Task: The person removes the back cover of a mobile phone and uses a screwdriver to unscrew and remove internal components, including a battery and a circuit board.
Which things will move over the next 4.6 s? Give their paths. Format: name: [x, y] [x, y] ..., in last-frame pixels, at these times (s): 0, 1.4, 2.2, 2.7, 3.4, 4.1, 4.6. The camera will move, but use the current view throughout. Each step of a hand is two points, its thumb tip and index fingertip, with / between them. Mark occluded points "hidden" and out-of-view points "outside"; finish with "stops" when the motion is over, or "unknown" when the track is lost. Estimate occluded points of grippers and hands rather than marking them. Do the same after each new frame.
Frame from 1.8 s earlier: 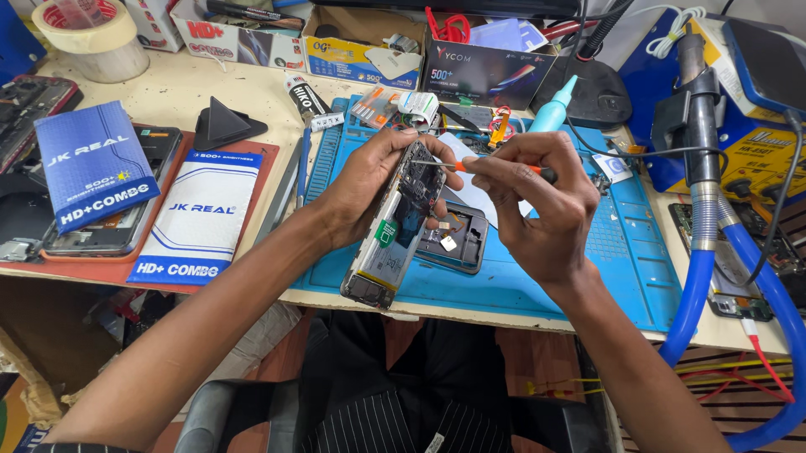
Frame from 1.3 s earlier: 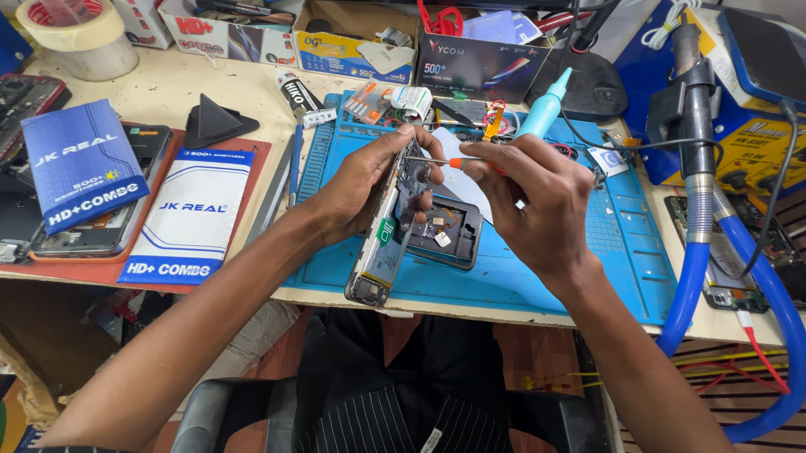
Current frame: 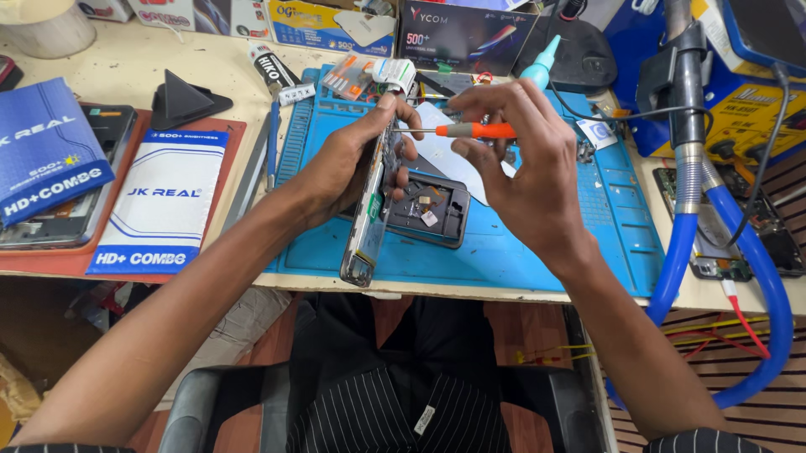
opened smartphone with exposed battery: [374, 204] [339, 203] [354, 183] [379, 192] [379, 201] stops
orange-handled screwdriver: [469, 130] [483, 156] [503, 167] [515, 173] stops
black motherboard cover plate: [390, 151] hidden [380, 133] [389, 133] [386, 140] [385, 148] [397, 148]
left hand: [382, 93]/[413, 128] [415, 126]/[428, 149] [363, 83]/[411, 106] [370, 91]/[408, 102] [371, 93]/[413, 115] [375, 98]/[416, 120] [377, 88]/[424, 117]
right hand: [452, 137]/[460, 107] [471, 170]/[458, 149] [478, 141]/[484, 114] [407, 168]/[406, 151] [423, 172]/[416, 159] [412, 175]/[404, 155] [403, 202]/[406, 180]

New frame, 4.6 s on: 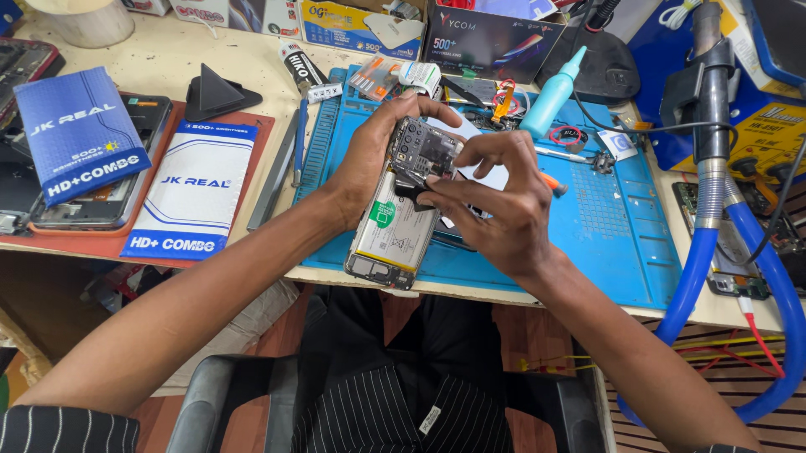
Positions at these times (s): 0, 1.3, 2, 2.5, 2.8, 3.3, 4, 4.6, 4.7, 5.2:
orange-handled screwdriver: [547, 181] [518, 163] [548, 129] [506, 125] [501, 126] [506, 125] [500, 135] [509, 137] stops
black motherboard cover plate: [424, 150] [436, 161] [419, 146] [420, 145] [418, 147] stops
left hand: [410, 90]/[452, 121] [400, 80]/[467, 135] [402, 98]/[435, 120] [404, 95]/[434, 124] [404, 98]/[437, 130] stops
right hand: [427, 204]/[432, 182] [518, 133]/[517, 123] [532, 124]/[538, 116] [513, 133]/[493, 119] [498, 132]/[490, 120] [475, 135]/[476, 113] [491, 134]/[485, 114] [505, 130]/[499, 114] [490, 137]/[506, 112] [487, 123]/[492, 112]

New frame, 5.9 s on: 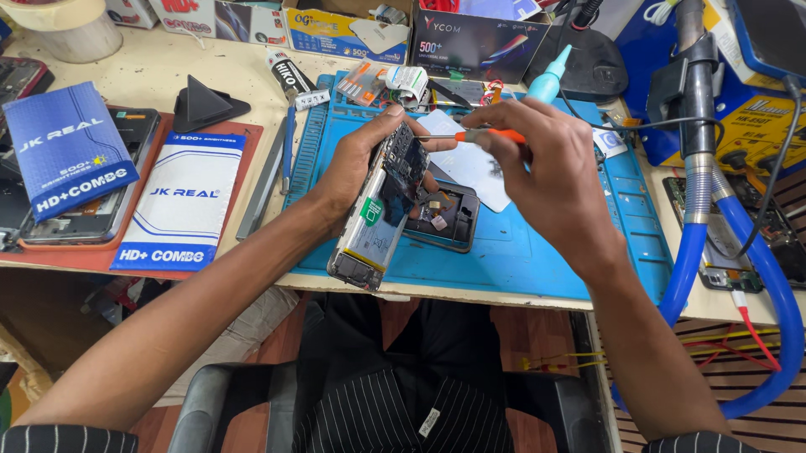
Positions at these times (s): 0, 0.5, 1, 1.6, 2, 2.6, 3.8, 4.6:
opened smartphone with exposed battery: [379, 205] [379, 205] [364, 197] [361, 224] [366, 200] stops
orange-handled screwdriver: [486, 136] [485, 134] [506, 142] [496, 158] [518, 126] [490, 137] [475, 141] [481, 139]
left hand: [393, 106]/[424, 138] [393, 102]/[423, 134] [412, 109]/[421, 135] [453, 189]/[428, 164] [405, 99]/[436, 138] [406, 102]/[436, 135] [410, 103]/[441, 139] [398, 98]/[437, 130]
right hand: [477, 135]/[467, 118] [480, 146]/[463, 114] [499, 154]/[483, 134] [486, 162]/[470, 152] [505, 122]/[505, 114] [473, 136]/[469, 125] [485, 129]/[469, 101] [465, 151]/[471, 105]

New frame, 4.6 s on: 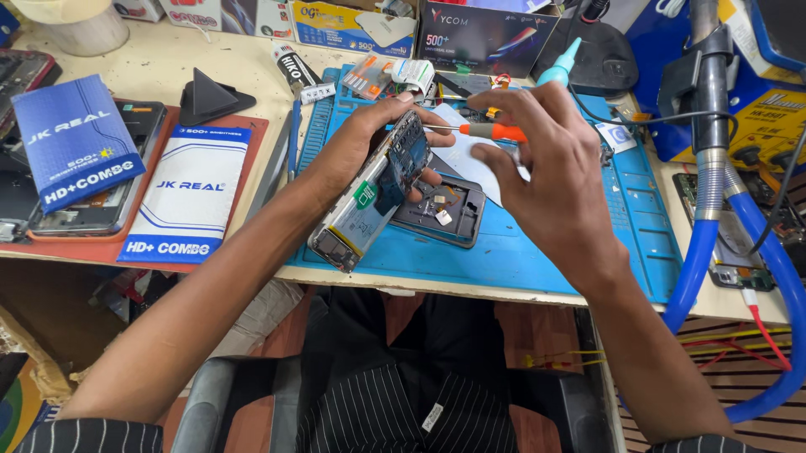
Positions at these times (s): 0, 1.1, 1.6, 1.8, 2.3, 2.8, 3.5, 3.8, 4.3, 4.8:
opened smartphone with exposed battery: [371, 193] [372, 190] [354, 210] [363, 216] [367, 172] [397, 195] [359, 193] [357, 184] [396, 208] [399, 218]
orange-handled screwdriver: [487, 131] [497, 136] [504, 160] [500, 156] [509, 151] [499, 168] stops
black motherboard cover plate: [408, 146] [409, 144] [404, 135] [402, 131] [397, 122] [422, 141] [393, 142] [383, 134] [407, 155] [420, 141]
left hand: [403, 88]/[443, 122] [406, 99]/[449, 118] [449, 182]/[456, 121] [446, 208]/[455, 132] [379, 74]/[449, 88] [403, 104]/[470, 114] [388, 96]/[445, 105] [368, 86]/[421, 103] [391, 110]/[444, 118] [401, 115]/[452, 130]
right hand: [470, 143]/[477, 96] [482, 131]/[470, 108] [498, 177]/[478, 154] [496, 165]/[471, 149] [502, 160]/[500, 144] [422, 194]/[448, 148] [454, 150]/[448, 143] [449, 178]/[442, 170] [420, 214]/[425, 168] [451, 149]/[464, 140]

